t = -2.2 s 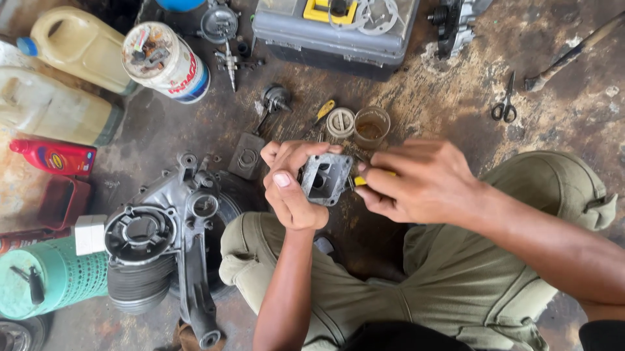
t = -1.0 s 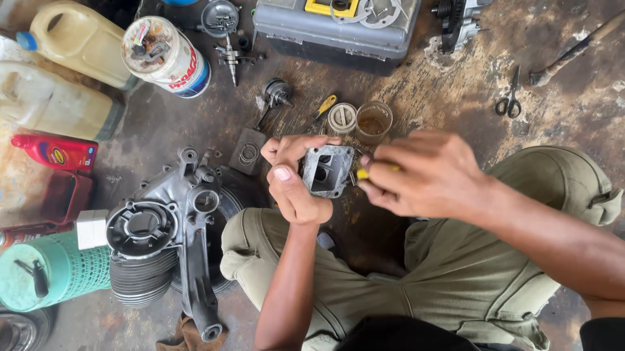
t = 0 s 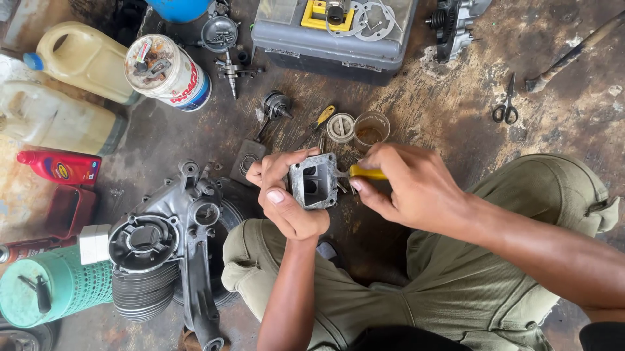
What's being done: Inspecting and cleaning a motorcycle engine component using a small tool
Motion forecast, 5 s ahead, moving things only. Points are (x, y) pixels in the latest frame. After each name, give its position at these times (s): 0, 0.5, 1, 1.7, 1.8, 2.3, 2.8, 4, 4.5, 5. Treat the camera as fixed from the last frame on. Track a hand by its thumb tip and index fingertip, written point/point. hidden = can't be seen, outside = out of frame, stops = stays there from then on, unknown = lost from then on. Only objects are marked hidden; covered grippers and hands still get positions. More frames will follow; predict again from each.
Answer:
yellow utility knife: (371, 173) (360, 183) (359, 183) (359, 182) (357, 179) (359, 181) (360, 186) (360, 180) (361, 188) (363, 182)
left hand: (266, 192)/(307, 152) (277, 190)/(306, 141) (272, 182)/(303, 140) (272, 177)/(305, 136) (272, 175)/(305, 138) (275, 173)/(307, 136) (275, 170)/(309, 134) (278, 171)/(312, 136) (277, 171)/(315, 135) (280, 174)/(317, 139)
right hand: (361, 180)/(372, 168) (351, 185)/(360, 183) (347, 183)/(361, 181) (345, 181)/(360, 182) (345, 179)/(360, 180) (347, 180)/(358, 180) (347, 186)/(360, 186) (349, 183)/(361, 181) (349, 190)/(363, 187) (349, 184)/(362, 182)

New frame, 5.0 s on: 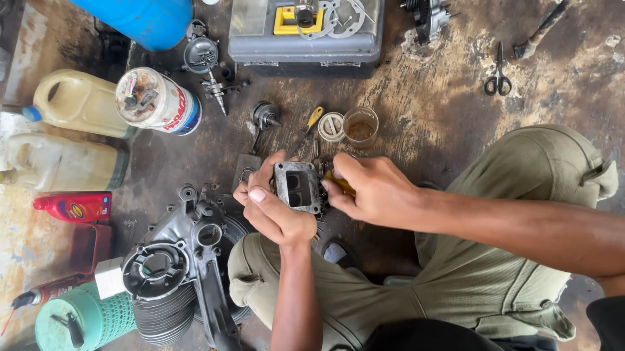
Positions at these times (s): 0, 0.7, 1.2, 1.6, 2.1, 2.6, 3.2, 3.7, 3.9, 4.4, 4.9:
square grey metal reed valve block: (297, 187) (297, 186) (299, 189) (290, 191) (303, 197) (311, 189) (301, 186) (304, 186) (300, 185) (293, 182) (291, 181)
yellow utility knife: (341, 182) (343, 180) (339, 186) (368, 156) (363, 160) (369, 171) (365, 157) (349, 171) (344, 170) (349, 167) (339, 164)
left hand: (250, 190)/(283, 150) (249, 189)/(284, 148) (251, 193)/(287, 150) (237, 193)/(282, 152) (247, 194)/(300, 153) (257, 218)/(300, 143) (245, 202)/(293, 154) (248, 198)/(295, 157) (243, 196)/(286, 157) (237, 191)/(271, 159) (234, 189)/(269, 156)
right hand: (328, 186)/(340, 182) (328, 180)/(345, 178) (332, 191)/(338, 185) (338, 151)/(340, 152) (339, 169)/(338, 172) (342, 168)/(332, 171) (353, 157)/(337, 156) (346, 173)/(356, 172) (342, 174)/(353, 172) (341, 176)/(344, 168) (338, 165)/(334, 163)

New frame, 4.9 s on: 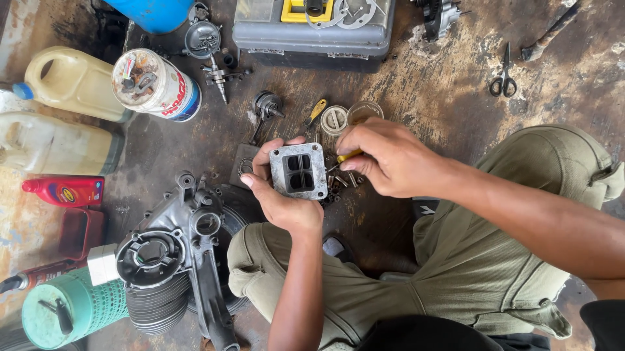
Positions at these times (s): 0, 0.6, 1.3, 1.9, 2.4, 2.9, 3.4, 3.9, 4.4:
yellow utility knife: (350, 156) (366, 173) (370, 175) (366, 165) (346, 167) (344, 169) (346, 172) (356, 159) (375, 131)
left hand: (240, 177)/(277, 144) (247, 180)/(286, 147) (249, 185)/(291, 151) (249, 176)/(288, 145) (240, 175)/(276, 143) (247, 169)/(278, 140) (250, 175)/(277, 146) (248, 173)/(275, 141) (237, 176)/(273, 141)
right hand: (347, 157)/(344, 155) (340, 174)/(340, 178) (344, 178)/(342, 182) (345, 175)/(343, 174) (342, 170)/(337, 158) (340, 167)/(333, 158) (337, 170)/(324, 155) (345, 163)/(334, 150) (356, 139)/(359, 133)

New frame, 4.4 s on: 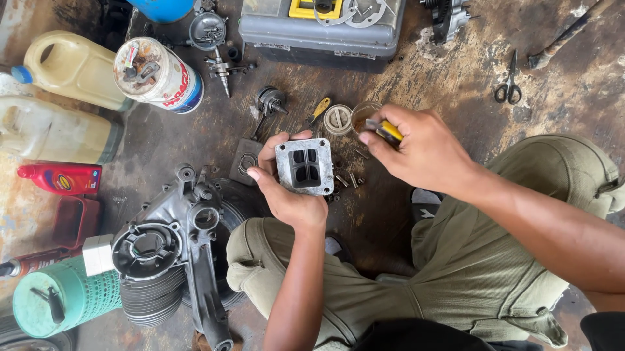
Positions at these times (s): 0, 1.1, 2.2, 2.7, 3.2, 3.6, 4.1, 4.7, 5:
square grey metal reed valve block: (305, 167) (315, 167) (323, 169) stops
yellow utility knife: (389, 132) (367, 149) (393, 157) (394, 150) (390, 156) (390, 156) (395, 151) stops
left hand: (248, 170)/(286, 136) (263, 175)/(308, 135) (269, 172)/(316, 136) (275, 170)/(318, 134) (268, 171)/(316, 129) (271, 173)/(317, 132) (269, 174)/(319, 139) stops
right hand: (368, 138)/(372, 132) (355, 162)/(356, 136) (351, 175)/(374, 175) (357, 165)/(378, 167) (350, 177)/(371, 177) (350, 179)/(371, 176) (355, 174)/(377, 172) (351, 176)/(376, 177) (355, 170)/(377, 172)

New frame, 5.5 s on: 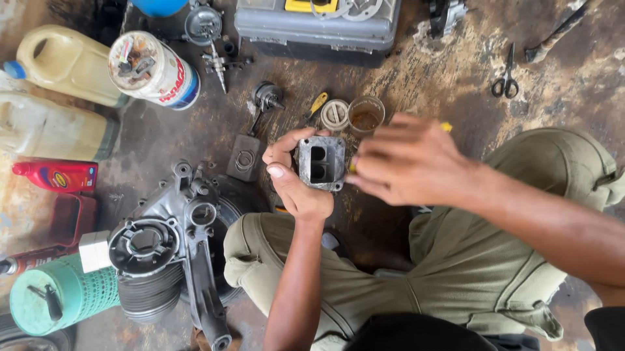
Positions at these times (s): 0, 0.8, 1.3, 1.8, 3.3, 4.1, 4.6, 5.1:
left hand: (269, 169)/(314, 130) (267, 166)/(312, 130) (268, 166)/(312, 134) (268, 169)/(309, 133) (277, 177)/(307, 141) stops

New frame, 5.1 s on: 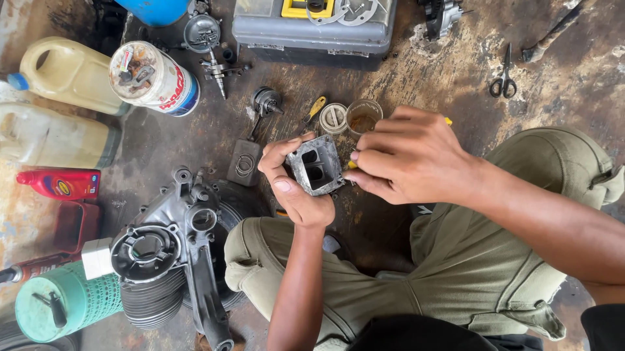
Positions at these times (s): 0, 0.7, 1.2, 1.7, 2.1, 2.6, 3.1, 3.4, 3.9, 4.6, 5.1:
yellow utility knife: (394, 145) (395, 144) (393, 149) (396, 146) (397, 146) (392, 150) (396, 148) (390, 156) (395, 153) (394, 152) (375, 147)
left hand: (277, 182)/(304, 145) (268, 179)/(308, 146) (266, 178)/(306, 146) (265, 181)/(308, 149) (262, 178)/(306, 146) (259, 174)/(302, 142) (266, 174)/(304, 144) (265, 173)/(304, 143) (269, 175)/(304, 147) (270, 171)/(304, 143) (269, 168)/(301, 141)
right hand: (351, 166)/(377, 169) (353, 169)/(375, 168) (354, 176)/(369, 176) (353, 165)/(373, 169) (355, 166)/(370, 169) (353, 173)/(366, 175) (357, 169)/(370, 169) (351, 182)/(364, 180) (355, 174)/(369, 174) (354, 174)/(366, 173) (363, 162)/(368, 144)

